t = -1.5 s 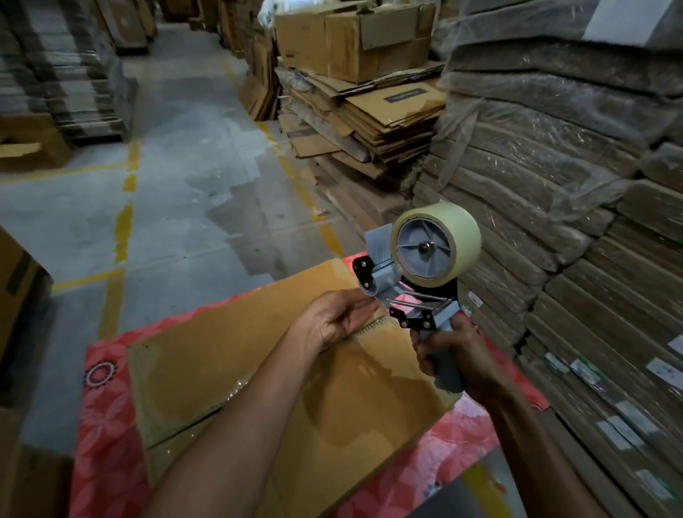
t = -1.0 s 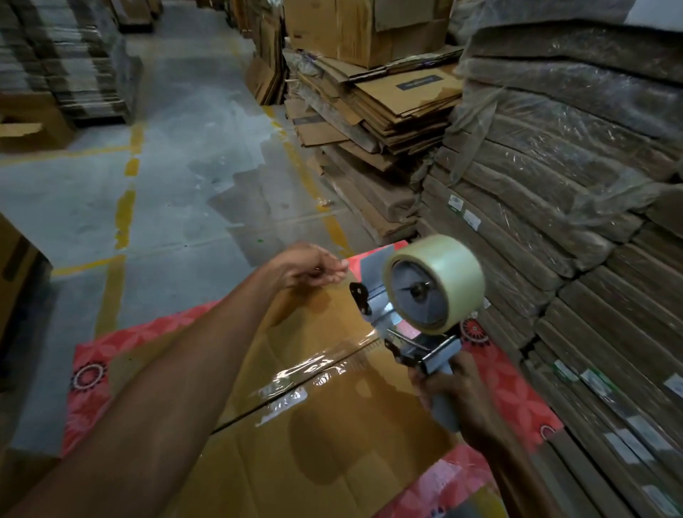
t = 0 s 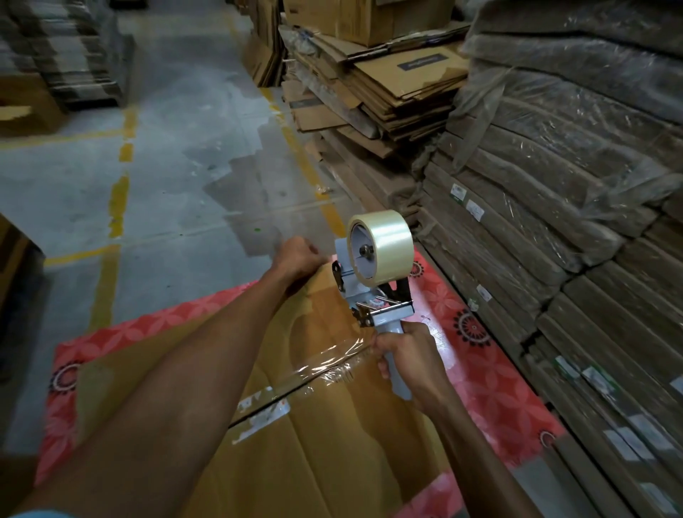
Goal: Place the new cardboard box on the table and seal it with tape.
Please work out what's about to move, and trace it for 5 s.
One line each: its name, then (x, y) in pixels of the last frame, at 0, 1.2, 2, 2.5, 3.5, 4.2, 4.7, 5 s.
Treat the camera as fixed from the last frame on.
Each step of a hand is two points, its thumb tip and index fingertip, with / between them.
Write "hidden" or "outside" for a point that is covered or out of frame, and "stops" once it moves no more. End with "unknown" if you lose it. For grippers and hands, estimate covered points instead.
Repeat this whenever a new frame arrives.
brown cardboard box with taped seam: (277, 404) (245, 415) (243, 408) (249, 398) (259, 407) (254, 407) (252, 401) (260, 402)
tape dispenser with clear tape roll: (376, 286) (389, 327) (412, 353) (454, 393) (475, 433) (484, 454) (493, 374) (470, 376)
left hand: (329, 259)/(324, 262) (360, 307)/(344, 256) (364, 312)/(339, 263) (371, 285)/(338, 257) (424, 370)/(427, 348) (449, 384)/(432, 370) (459, 434)/(433, 379) (442, 382)/(428, 344)
right hand: (374, 354)/(374, 355) (418, 411)/(421, 421) (452, 453)/(463, 466) (498, 513)/(498, 507) outside outside (489, 450)/(510, 438) (476, 436)/(485, 430)

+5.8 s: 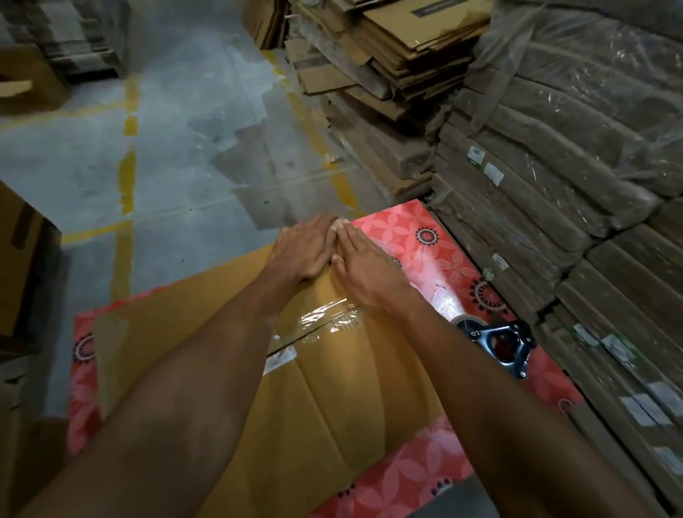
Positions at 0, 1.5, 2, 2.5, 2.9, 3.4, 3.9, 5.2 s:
brown cardboard box with taped seam: (272, 368) (287, 371) (260, 335) (216, 419) (221, 455) (286, 408) (295, 397) (295, 397)
tape dispenser with clear tape roll: (496, 344) (496, 344) (496, 344) (496, 344) (496, 344) (489, 344) (511, 259) (413, 261)
left hand: (333, 226)/(335, 217) (206, 340)/(172, 306) (164, 430)/(123, 401) outside (376, 448)/(372, 386) (448, 365)/(426, 314) (437, 276)/(433, 281) (328, 228)/(330, 226)
right hand: (337, 254)/(342, 222) (398, 508)/(455, 445) (356, 355)/(374, 318) (392, 426)/(393, 377) (380, 502)/(392, 423) (506, 406)/(523, 400) (524, 329)/(532, 337) (420, 332)/(421, 337)

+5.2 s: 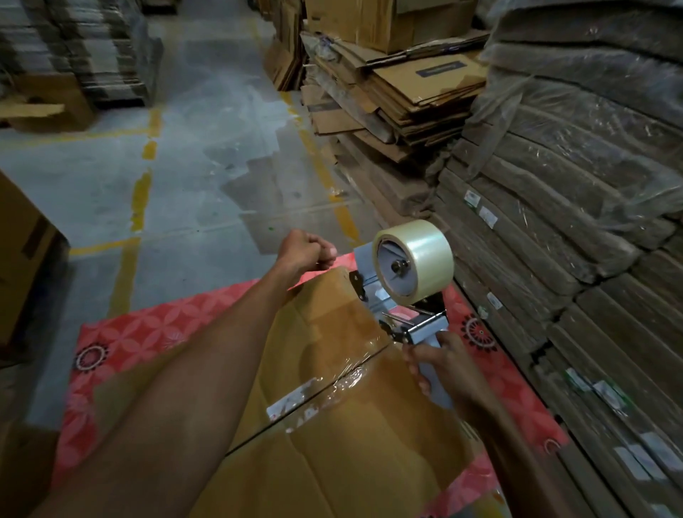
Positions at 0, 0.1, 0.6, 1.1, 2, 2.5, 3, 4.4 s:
brown cardboard box with taped seam: (288, 417) (288, 417) (288, 417) (288, 417) (276, 420) (292, 429) (301, 454) (297, 452)
tape dispenser with clear tape roll: (406, 294) (402, 290) (383, 290) (391, 288) (438, 335) (515, 420) (545, 464) (511, 402)
left hand: (329, 258)/(331, 257) (330, 260)/(332, 258) (325, 270)/(327, 272) (340, 288)/(350, 279) (374, 306)/(354, 259) (419, 356)/(415, 322) (457, 380)/(444, 370) (488, 452)/(470, 427)
right hand: (407, 358)/(409, 364) (406, 353)/(409, 361) (400, 347)/(404, 356) (404, 347)/(407, 355) (462, 402)/(470, 421) (527, 514)/outside outside (502, 458)/(506, 443)

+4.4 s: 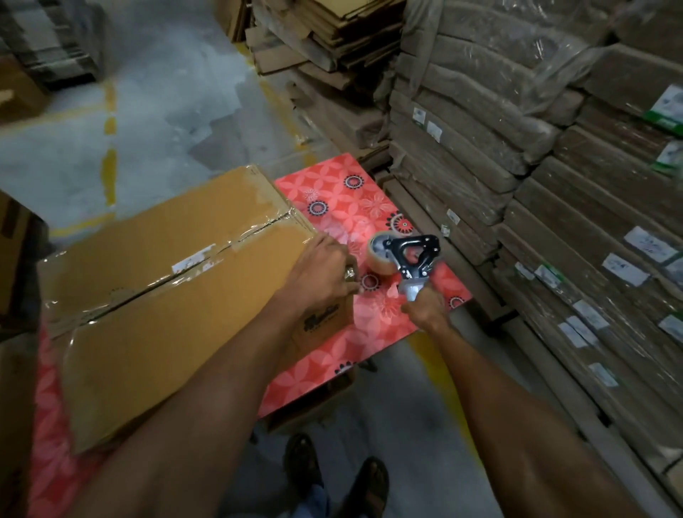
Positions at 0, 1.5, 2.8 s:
brown cardboard box with taped seam: (192, 294) (176, 288) (195, 291)
left hand: (366, 288)/(355, 274) (255, 175)/(255, 159) (94, 338)/(54, 329)
right hand: (403, 309)/(411, 300) (300, 269)/(313, 234) (269, 245)/(288, 221)

